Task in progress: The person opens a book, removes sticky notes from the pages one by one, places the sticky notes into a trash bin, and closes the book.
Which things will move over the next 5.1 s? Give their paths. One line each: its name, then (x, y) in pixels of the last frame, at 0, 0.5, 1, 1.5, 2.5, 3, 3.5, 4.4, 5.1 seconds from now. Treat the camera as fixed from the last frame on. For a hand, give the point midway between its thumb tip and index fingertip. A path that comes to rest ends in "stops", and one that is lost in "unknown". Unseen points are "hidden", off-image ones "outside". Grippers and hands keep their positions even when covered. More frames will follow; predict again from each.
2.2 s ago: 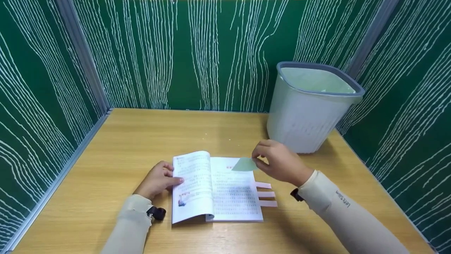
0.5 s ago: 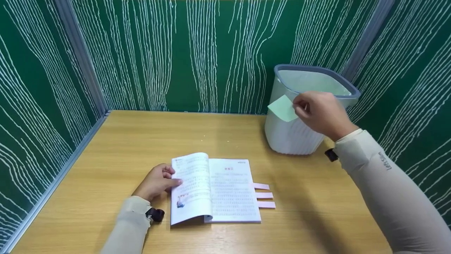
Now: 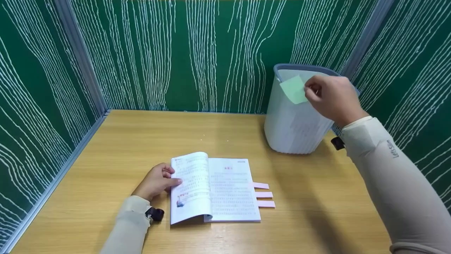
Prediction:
green square sticky note: (295, 90) (308, 76) (315, 77) hidden hidden hidden hidden hidden hidden
right hand: (314, 88) (328, 72) (333, 75) (333, 75) (286, 133) (271, 159) (267, 172) (265, 185) (266, 184)

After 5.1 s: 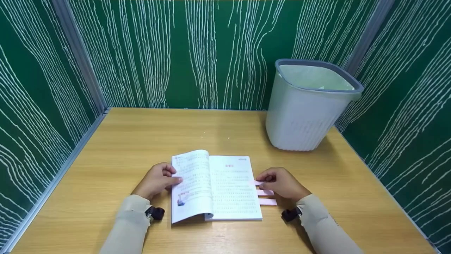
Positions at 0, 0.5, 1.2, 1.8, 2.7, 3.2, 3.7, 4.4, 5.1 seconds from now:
pink sticky tab: (258, 183) (259, 182) (259, 181) (258, 180) (259, 179) (260, 176) (259, 174) (263, 160) (278, 137)
right hand: (267, 182) (274, 176) (276, 174) (277, 174) (277, 173) (277, 173) (277, 171) (283, 158) (299, 134)

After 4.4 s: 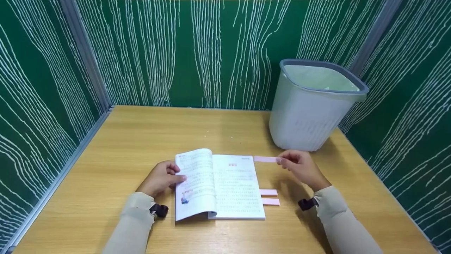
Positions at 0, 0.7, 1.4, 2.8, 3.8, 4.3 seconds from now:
pink sticky tab: (266, 159) (282, 137) (296, 111) (318, 78) hidden hidden
right hand: (287, 158) (303, 134) (317, 111) (340, 77) (344, 75) (339, 84)

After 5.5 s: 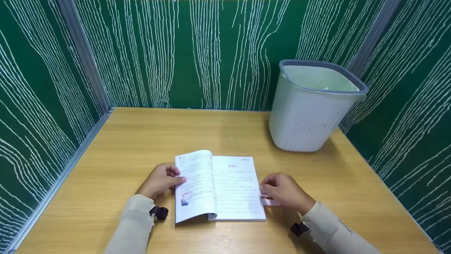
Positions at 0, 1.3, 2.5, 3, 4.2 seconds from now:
green square sticky note: hidden hidden (236, 186) (241, 178) (264, 142)
right hand: (270, 186) (219, 202) (248, 183) (254, 176) (280, 137)

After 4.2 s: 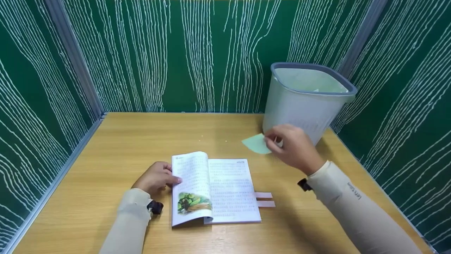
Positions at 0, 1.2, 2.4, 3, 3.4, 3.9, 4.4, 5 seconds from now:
green square sticky note: (257, 144) (294, 92) (305, 79) hidden hidden hidden hidden hidden
right hand: (273, 139) (313, 84) (326, 71) (313, 88) (282, 136) (269, 181) (266, 193) (268, 192)

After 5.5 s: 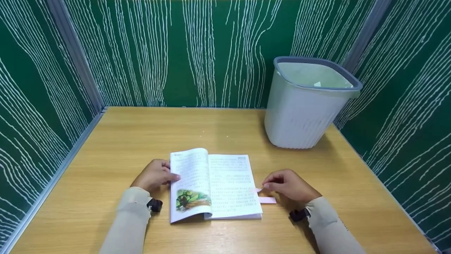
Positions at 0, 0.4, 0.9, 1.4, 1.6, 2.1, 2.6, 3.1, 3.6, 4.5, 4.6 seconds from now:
pink sticky tab: (259, 189) (260, 189) (260, 188) (260, 188) (260, 188) (260, 187) (261, 181) (263, 168) (269, 154) (291, 112) (296, 106)
right hand: (273, 184) (273, 183) (273, 183) (274, 183) (274, 182) (274, 180) (277, 175) (282, 167) (288, 155) (311, 112) (315, 105)

